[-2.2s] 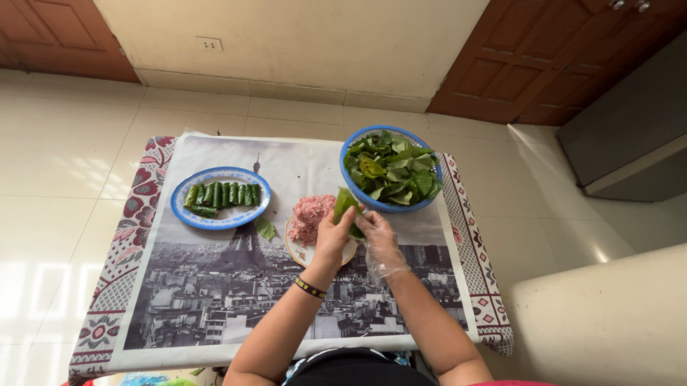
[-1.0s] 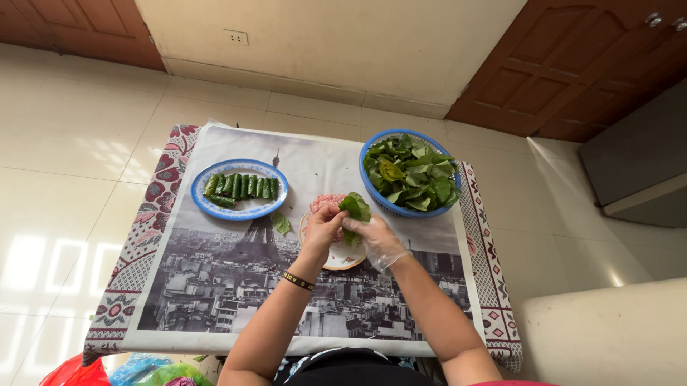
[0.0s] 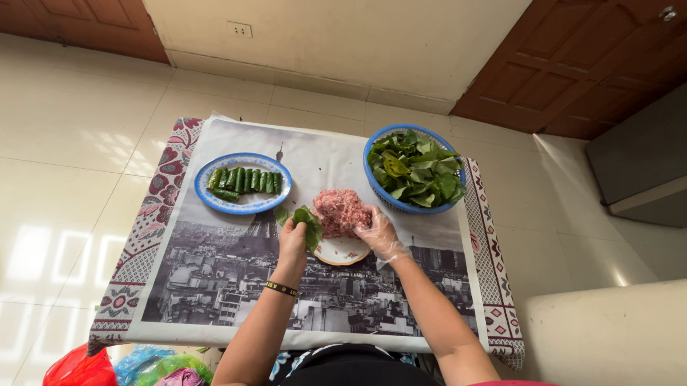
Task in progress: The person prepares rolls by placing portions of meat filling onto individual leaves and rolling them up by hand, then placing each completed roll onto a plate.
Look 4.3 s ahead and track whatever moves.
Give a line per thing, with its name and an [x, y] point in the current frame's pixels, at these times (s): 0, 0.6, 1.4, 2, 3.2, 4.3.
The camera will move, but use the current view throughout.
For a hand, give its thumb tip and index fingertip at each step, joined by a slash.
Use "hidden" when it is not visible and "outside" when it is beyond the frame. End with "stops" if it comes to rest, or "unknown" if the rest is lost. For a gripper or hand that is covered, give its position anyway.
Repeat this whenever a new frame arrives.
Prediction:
dark green leaf: [309, 226] [320, 229] [335, 225] [349, 240] [349, 245] [350, 246]
small portion of minced meat: hidden hidden [353, 208] [352, 220] [359, 225] hidden
left hand: [305, 223]/[308, 215] [316, 225]/[322, 214] [329, 223]/[335, 214] [351, 229]/[354, 217] [348, 225]/[356, 225] [353, 228]/[358, 229]
right hand: [355, 226]/[363, 207] [346, 208]/[347, 184] [348, 207]/[348, 205] [353, 225]/[348, 209] [353, 235]/[357, 215] [361, 236]/[361, 223]

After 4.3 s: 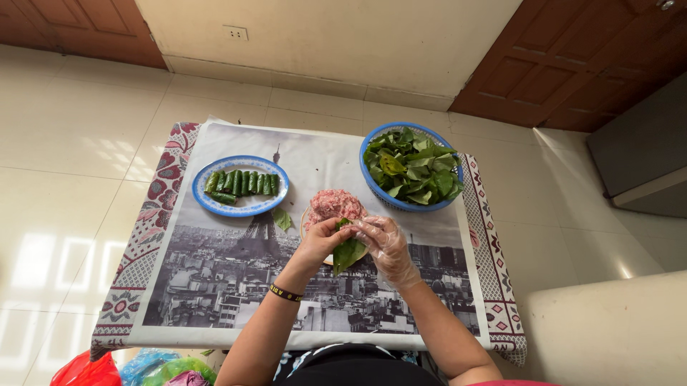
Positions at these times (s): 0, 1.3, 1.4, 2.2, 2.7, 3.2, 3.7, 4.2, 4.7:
dark green leaf: [347, 248] [347, 219] [347, 219] [351, 220] [347, 223] [343, 226] [345, 232] [342, 224] [344, 224]
left hand: [349, 229]/[355, 230] [344, 229]/[345, 226] [344, 229]/[346, 227] [346, 228]/[345, 226] [348, 232]/[345, 231] [344, 232]/[343, 229] [339, 228]/[343, 226] stops

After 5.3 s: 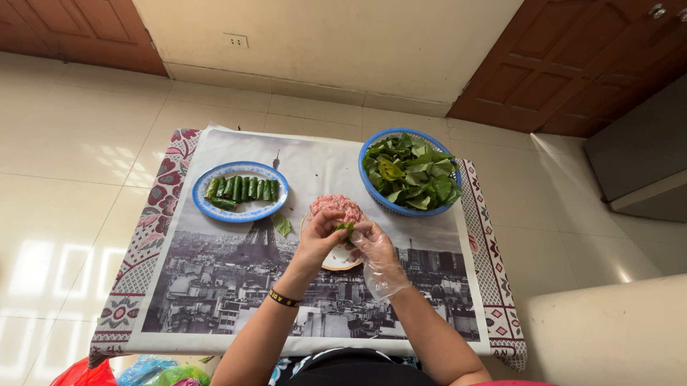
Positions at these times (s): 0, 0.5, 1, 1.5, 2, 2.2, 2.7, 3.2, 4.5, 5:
dark green leaf: [346, 228] [330, 219] [262, 206] [253, 203] [255, 205] [254, 205] [251, 205] stops
left hand: [346, 229]/[344, 215] [330, 221]/[335, 220] [258, 202]/[255, 206] [244, 207]/[246, 206] [245, 197]/[246, 207] [242, 201]/[244, 206] [240, 204]/[244, 207] [258, 209]/[253, 213] [267, 216]/[241, 212] [258, 212]/[238, 213]
right hand: [355, 233]/[355, 230] [335, 241]/[335, 232] [322, 253]/[318, 240] [326, 268]/[322, 258] [324, 269]/[321, 259] [326, 271]/[323, 261] [323, 275]/[320, 265] [324, 276]/[322, 267] stops

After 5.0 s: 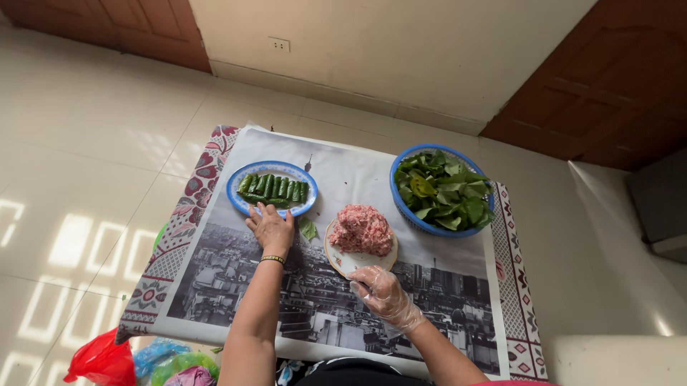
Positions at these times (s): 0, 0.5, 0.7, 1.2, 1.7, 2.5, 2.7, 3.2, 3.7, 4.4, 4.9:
yellow-green leaf: [422, 186] [422, 186] [422, 186] [422, 186] [422, 186] [414, 209] [405, 221] [291, 206] [274, 237] [319, 241] [355, 249]
left hand: [289, 212]/[270, 210] [303, 211]/[278, 197] [300, 212]/[274, 198] [292, 206]/[264, 193] [324, 231]/[314, 215] [410, 250]/[416, 225] [402, 247]/[404, 215] [289, 208]/[292, 200] [274, 241]/[278, 232] [313, 245]/[320, 235] [354, 256]/[358, 249]
right hand: [352, 285]/[352, 277] [356, 286]/[355, 277] [355, 287]/[355, 277] [364, 264]/[365, 261] [403, 215]/[397, 213] [420, 210]/[425, 213] [410, 212]/[415, 215] [330, 212]/[326, 210] [308, 227]/[306, 220] [332, 245]/[328, 223] [359, 255]/[355, 236]

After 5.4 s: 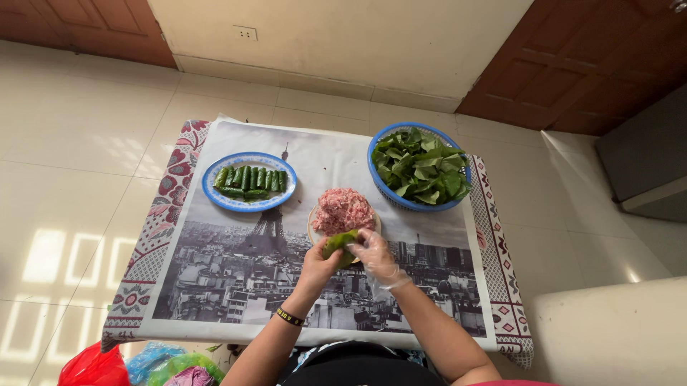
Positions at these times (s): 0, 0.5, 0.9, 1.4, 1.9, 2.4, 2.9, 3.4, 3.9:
yellow-green leaf: [340, 244] [326, 258] [323, 256] [323, 255] [322, 253] [325, 254] [326, 256] [325, 256] [321, 252]
left hand: [341, 249]/[344, 239] [325, 254]/[328, 248] [322, 252]/[325, 244] [321, 251]/[325, 244] [320, 249]/[324, 244] [323, 250]/[326, 242] [322, 251]/[326, 246] [323, 251]/[326, 245] [318, 248]/[322, 243]
right hand: [346, 245]/[346, 242] [366, 231]/[373, 214] [354, 226]/[363, 204] [355, 202]/[358, 200] [370, 216]/[373, 214] [366, 231]/[370, 224] [350, 232]/[373, 212] [360, 238]/[368, 217] [361, 238]/[372, 224]

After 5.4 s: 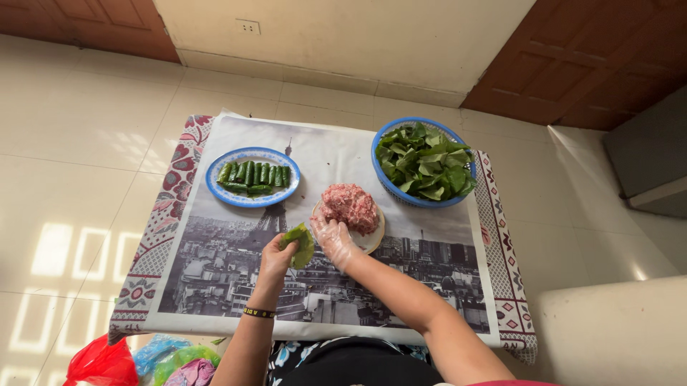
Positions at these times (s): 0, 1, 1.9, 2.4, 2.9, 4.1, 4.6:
yellow-green leaf: [299, 244] [304, 244] [304, 245] [305, 246] [315, 244] [315, 247] [335, 247]
left hand: [296, 241]/[299, 239] [301, 241]/[304, 237] [302, 240]/[305, 238] [302, 242]/[305, 239] [312, 240]/[315, 235] [314, 243]/[316, 239] [333, 244]/[336, 240]
right hand: [326, 236]/[314, 218] [349, 244]/[350, 224] [334, 230]/[332, 213] [348, 243]/[340, 235] [351, 237]/[353, 238] [353, 245]/[359, 234] [352, 238]/[353, 230]

